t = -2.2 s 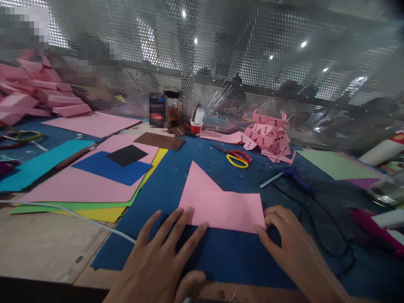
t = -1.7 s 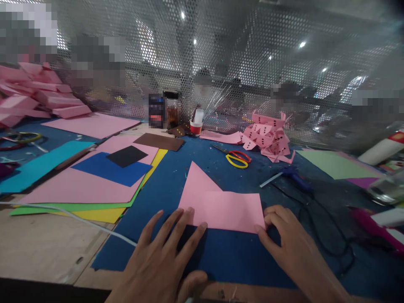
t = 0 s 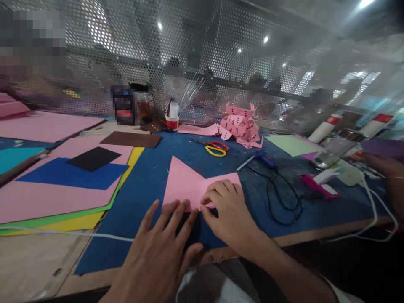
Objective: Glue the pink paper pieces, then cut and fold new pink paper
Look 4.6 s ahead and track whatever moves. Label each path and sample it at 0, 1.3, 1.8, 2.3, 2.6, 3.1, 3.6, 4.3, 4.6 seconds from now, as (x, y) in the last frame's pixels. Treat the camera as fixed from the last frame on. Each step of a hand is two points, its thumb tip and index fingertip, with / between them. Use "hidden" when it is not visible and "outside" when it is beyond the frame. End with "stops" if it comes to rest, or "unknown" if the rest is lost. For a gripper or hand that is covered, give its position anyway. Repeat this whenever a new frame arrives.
left hand: (198, 244)/(200, 213) (195, 247)/(199, 216) (195, 236)/(200, 214) (198, 205)/(195, 207) (195, 204)/(195, 203) (192, 205)/(196, 201) (184, 207)/(192, 199) (175, 206)/(181, 198) (167, 207)/(173, 198)
right hand: (205, 206)/(204, 206) (242, 206)/(234, 201) (246, 203)/(236, 200) (233, 208)/(225, 208) stops

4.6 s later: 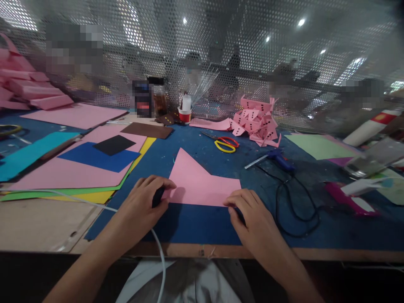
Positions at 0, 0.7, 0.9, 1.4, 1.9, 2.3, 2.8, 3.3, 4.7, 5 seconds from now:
left hand: (167, 196)/(174, 189) (158, 195)/(170, 190) (174, 204)/(188, 201) (178, 208)/(191, 204) (178, 209)/(192, 203) (179, 210)/(193, 202) (179, 210)/(192, 203) (191, 200)/(189, 203) (181, 198)/(187, 196) (174, 198)/(180, 196)
right hand: (234, 208)/(225, 207) (234, 208)/(225, 207) (230, 207)/(224, 206) (199, 200)/(198, 198) (219, 204)/(210, 197) (234, 204)/(223, 198) (250, 205)/(240, 199) (244, 208)/(233, 208) stops

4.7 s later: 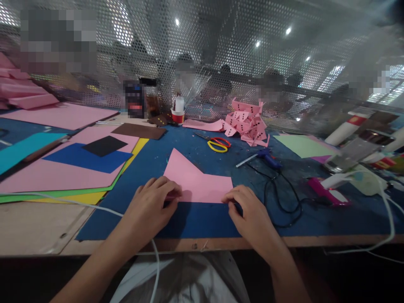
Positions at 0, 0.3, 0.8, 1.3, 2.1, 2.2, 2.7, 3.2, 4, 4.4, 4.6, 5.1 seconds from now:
folded pink paper sheet: (196, 183) (196, 183) (195, 184) (194, 183) (195, 185) (195, 184) (196, 166) (208, 148) (182, 180) (187, 186) (191, 182) (192, 183)
left hand: (174, 197)/(181, 194) (167, 196)/(174, 195) (157, 196)/(164, 195) (149, 195)/(158, 195) (176, 164)/(189, 162) (178, 162)/(190, 161) (192, 150)/(199, 152) (204, 136)/(205, 140) (175, 166)/(174, 165) (171, 164)/(177, 162) (184, 169)/(193, 160) (185, 171)/(194, 164)
right hand: (234, 204)/(224, 203) (234, 204)/(224, 204) (234, 204)/(224, 203) (233, 202)/(224, 201) (212, 190)/(212, 174) (214, 183)/(213, 175) (228, 148)/(223, 147) (251, 138)/(244, 135) (215, 150)/(214, 153) (213, 158)/(211, 159) (212, 157)/(210, 158) (208, 148)/(207, 149)

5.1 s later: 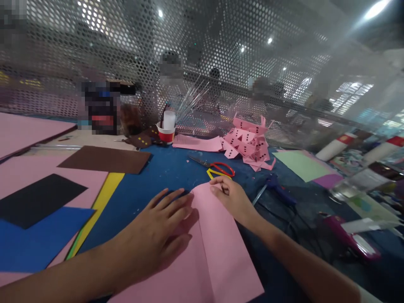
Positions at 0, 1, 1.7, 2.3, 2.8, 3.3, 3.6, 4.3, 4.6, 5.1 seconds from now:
folded pink paper sheet: (198, 254) (200, 252) (195, 263) (189, 266) (189, 262) (192, 268) (192, 266) stops
left hand: (186, 232)/(197, 214) (188, 228)/(198, 209) (188, 241)/(199, 212) (197, 240)/(199, 211) (197, 240)/(198, 209) (195, 244)/(199, 215) (194, 249)/(200, 215) stops
right hand: (214, 189)/(212, 186) (216, 194)/(211, 193) (217, 196)/(210, 197) (215, 201)/(211, 199) (218, 203)/(212, 202) stops

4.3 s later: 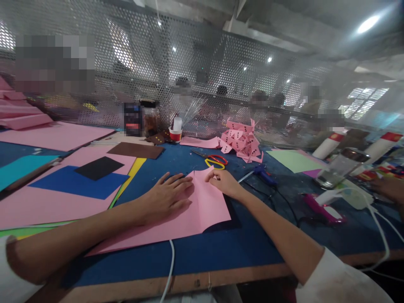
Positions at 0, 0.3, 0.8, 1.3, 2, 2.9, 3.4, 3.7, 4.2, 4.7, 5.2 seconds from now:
folded pink paper sheet: (188, 215) (188, 215) (188, 215) (190, 211) (191, 211) (196, 206) (196, 204) (197, 199) stops
left hand: (190, 201)/(195, 185) (190, 202)/(197, 183) (190, 202)/(196, 184) (191, 204)/(197, 184) (192, 204)/(196, 185) (192, 210)/(198, 188) (192, 210)/(199, 186) (192, 212)/(200, 188) (192, 211)/(198, 188) (192, 212)/(199, 188) (192, 215)/(201, 190)

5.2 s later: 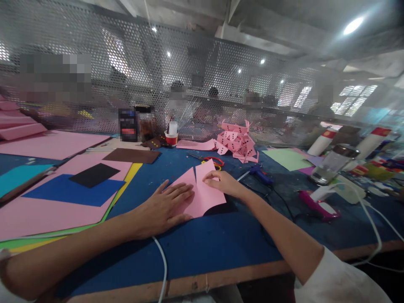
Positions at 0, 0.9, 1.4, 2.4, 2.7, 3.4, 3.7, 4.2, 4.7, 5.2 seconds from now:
folded pink paper sheet: (195, 199) (196, 199) (197, 192) (191, 184) stops
left hand: (189, 217)/(197, 192) (191, 217)/(198, 192) (189, 214)/(199, 198) (185, 205)/(197, 195) (184, 203)/(197, 194) (184, 203)/(198, 193) (185, 203)/(197, 196) (185, 203)/(198, 196) (188, 211)/(198, 200) (188, 215)/(197, 206)
right hand: (206, 182)/(203, 182) (209, 183)/(204, 185) (207, 184)/(202, 184) (207, 181)/(203, 181) (208, 185)/(203, 186) stops

